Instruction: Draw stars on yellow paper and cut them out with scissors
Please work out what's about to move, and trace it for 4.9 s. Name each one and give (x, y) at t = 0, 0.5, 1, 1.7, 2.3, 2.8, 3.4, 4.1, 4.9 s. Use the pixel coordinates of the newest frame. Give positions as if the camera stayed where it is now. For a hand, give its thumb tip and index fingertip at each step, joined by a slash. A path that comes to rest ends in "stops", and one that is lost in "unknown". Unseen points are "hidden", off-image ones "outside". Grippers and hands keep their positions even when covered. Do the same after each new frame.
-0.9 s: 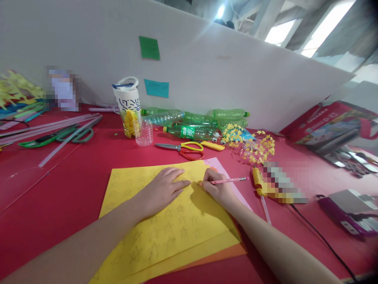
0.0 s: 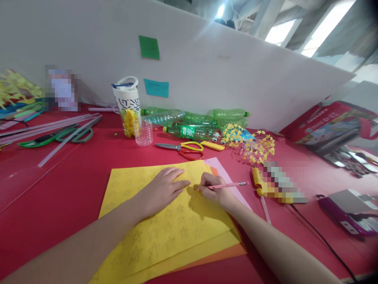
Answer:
pink pencil: (222, 186) (225, 177) (226, 182) (226, 189) (225, 188) (227, 188) (228, 188) (224, 193) (228, 190)
right hand: (203, 188)/(206, 190) (205, 177)/(207, 184) (206, 188)/(206, 186) (205, 194)/(207, 195) (205, 188)/(207, 191) (207, 191)/(211, 193) (207, 192)/(210, 193) (203, 192)/(206, 195) (207, 190)/(210, 192)

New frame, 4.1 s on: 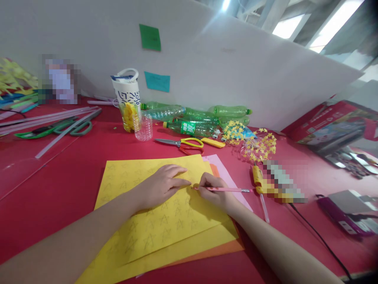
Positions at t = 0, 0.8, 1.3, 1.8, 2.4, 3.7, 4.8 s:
right hand: (202, 189)/(204, 191) (206, 186)/(209, 189) (206, 189)/(209, 191) (205, 193)/(206, 195) (203, 192)/(206, 194) (204, 193)/(207, 195) (207, 194)/(211, 195)

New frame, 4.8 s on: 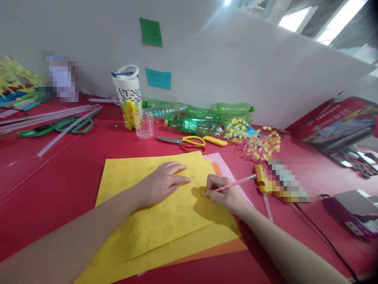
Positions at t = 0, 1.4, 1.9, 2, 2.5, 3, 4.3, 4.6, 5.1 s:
pink pencil: (230, 185) (231, 188) (232, 189) (232, 190) (230, 195) (232, 188) stops
left hand: (182, 183)/(192, 181) (182, 183)/(192, 182) (182, 183)/(192, 182) (182, 183)/(193, 182) (181, 183)/(192, 182) (182, 183)/(193, 182) (183, 193)/(194, 192) stops

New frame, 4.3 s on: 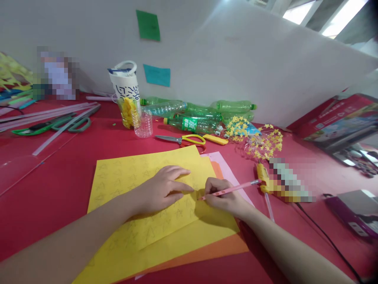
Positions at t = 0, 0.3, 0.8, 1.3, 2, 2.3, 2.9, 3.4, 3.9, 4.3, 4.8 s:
pink pencil: (230, 189) (231, 189) (233, 189) (233, 187) (232, 191) (230, 193) (233, 195) (233, 194) (233, 198) (231, 199) (234, 191)

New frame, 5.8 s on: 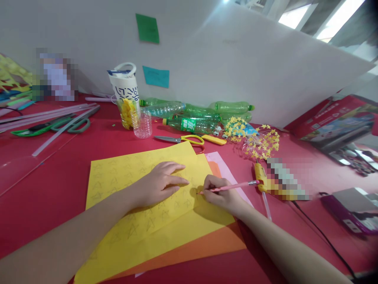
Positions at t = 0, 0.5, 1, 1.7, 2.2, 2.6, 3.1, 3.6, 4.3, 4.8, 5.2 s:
pink pencil: (229, 187) (230, 186) (230, 185) (228, 190) (227, 192) (230, 191) (232, 190) (230, 195) (233, 187) (228, 190) (232, 186)
yellow paper with drawn stars: (152, 196) (152, 196) (152, 196) (152, 196) (152, 196) (152, 196) (152, 196) (152, 196) (152, 196) (154, 207) (157, 212)
right hand: (204, 193)/(209, 195) (207, 193)/(211, 194) (210, 195)/(213, 196) (203, 197)/(208, 198) (204, 197)/(208, 198) (208, 195)/(210, 197) (210, 193)/(213, 194) (208, 198)/(212, 200) (208, 188)/(212, 192) (208, 173)/(201, 169) (209, 172)/(201, 176)

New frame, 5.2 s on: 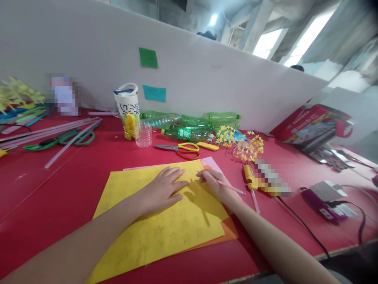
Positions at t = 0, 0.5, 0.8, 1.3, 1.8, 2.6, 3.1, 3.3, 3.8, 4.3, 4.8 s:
pink pencil: (224, 185) (215, 166) (214, 167) (213, 168) (213, 167) (216, 167) (214, 169) stops
right hand: (205, 174)/(198, 178) (199, 168)/(200, 169) (198, 170)/(199, 172) (198, 169)/(200, 171) (199, 167)/(201, 169) (200, 171)/(203, 172) (198, 170)/(200, 171) (197, 170)/(199, 172) (197, 169)/(199, 172) (201, 169)/(203, 171) (200, 171)/(202, 172)

